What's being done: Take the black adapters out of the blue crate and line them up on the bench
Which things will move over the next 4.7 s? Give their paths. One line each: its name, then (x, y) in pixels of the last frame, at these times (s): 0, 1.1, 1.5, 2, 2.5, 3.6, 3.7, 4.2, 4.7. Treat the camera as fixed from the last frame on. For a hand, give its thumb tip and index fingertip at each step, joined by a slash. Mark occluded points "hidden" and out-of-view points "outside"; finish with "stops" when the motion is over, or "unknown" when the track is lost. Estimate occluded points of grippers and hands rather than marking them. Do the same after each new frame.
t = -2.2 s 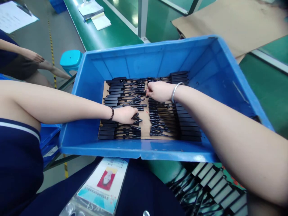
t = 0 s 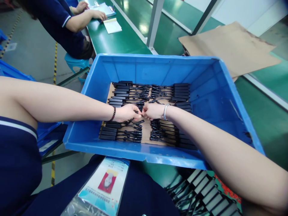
right hand: (145, 116)/(143, 117) (147, 114)/(146, 114) (145, 115)/(144, 114) (144, 115)/(144, 115) (145, 113)/(146, 113) (145, 108)/(145, 108) (144, 107)/(145, 108) (144, 110)/(142, 109) (142, 111)/(142, 110)

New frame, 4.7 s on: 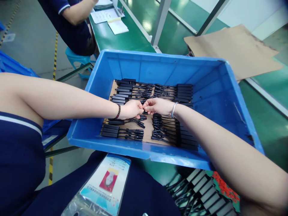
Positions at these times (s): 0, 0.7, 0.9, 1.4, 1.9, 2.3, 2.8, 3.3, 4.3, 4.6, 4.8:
left hand: (143, 112)/(143, 112) (144, 111)/(143, 111) (144, 110)/(143, 112) (143, 113)/(145, 113) (145, 113)/(146, 111) (146, 117)/(146, 115) (133, 129)/(134, 130) (134, 129)/(137, 129) (132, 132)/(132, 132) (135, 130)/(132, 132) (132, 133)/(133, 133)
right hand: (144, 109)/(144, 109) (145, 110)/(146, 110) (146, 111)/(146, 111) (147, 111)/(148, 111) (149, 113)/(149, 114) (156, 108)/(158, 108) (158, 109)/(159, 111) (157, 110)/(157, 110) (157, 111)/(158, 113) stops

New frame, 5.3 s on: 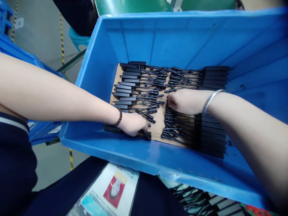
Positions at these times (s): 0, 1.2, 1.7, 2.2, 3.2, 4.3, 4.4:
bunch of black adapter cables: (142, 130) (145, 126) (146, 122) (145, 123) (146, 121) stops
left hand: (139, 134)/(141, 135) (142, 132)/(145, 130) (152, 125)/(154, 121) (152, 123)/(151, 121) (155, 123)/(154, 121) (154, 121)/(151, 120) (153, 122)/(152, 120)

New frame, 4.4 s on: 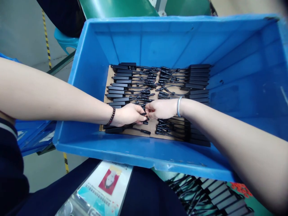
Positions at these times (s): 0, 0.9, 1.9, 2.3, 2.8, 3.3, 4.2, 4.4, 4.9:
left hand: (147, 120)/(145, 118) (146, 120)/(145, 118) (147, 110)/(145, 109) (147, 110)/(145, 109) (147, 109)/(145, 110) (147, 110)/(145, 111) (148, 114)/(148, 114) (149, 113)/(149, 114) (151, 118)/(150, 118)
right hand: (150, 118)/(150, 118) (149, 107)/(150, 108) (148, 110)/(148, 106) (149, 110)/(149, 107) (147, 110)/(148, 107) (149, 111)/(150, 110) (152, 113)/(152, 112) (154, 111)/(153, 111) (158, 102)/(159, 103)

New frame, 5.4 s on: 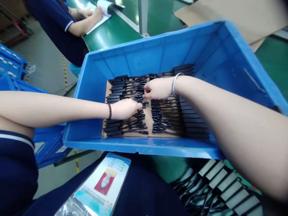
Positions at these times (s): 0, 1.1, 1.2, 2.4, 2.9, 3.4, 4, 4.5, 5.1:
black adapter with cable: hidden hidden hidden hidden hidden (165, 74) (159, 75) (166, 70) (163, 72)
left hand: (137, 112)/(139, 112) (143, 112)/(139, 110) (142, 111)/(139, 109) (129, 103)/(131, 90) (116, 125)/(121, 123) (148, 72)/(148, 75) (148, 79)/(150, 79) (164, 71)/(164, 73) (165, 70)/(167, 72)
right hand: (145, 99)/(148, 98) (149, 96)/(150, 96) (149, 96)/(150, 96) (162, 76)/(163, 79) (162, 78)/(164, 80) (172, 75)/(174, 78) (174, 77)/(175, 80) (169, 76)/(173, 75) (166, 71)/(169, 71)

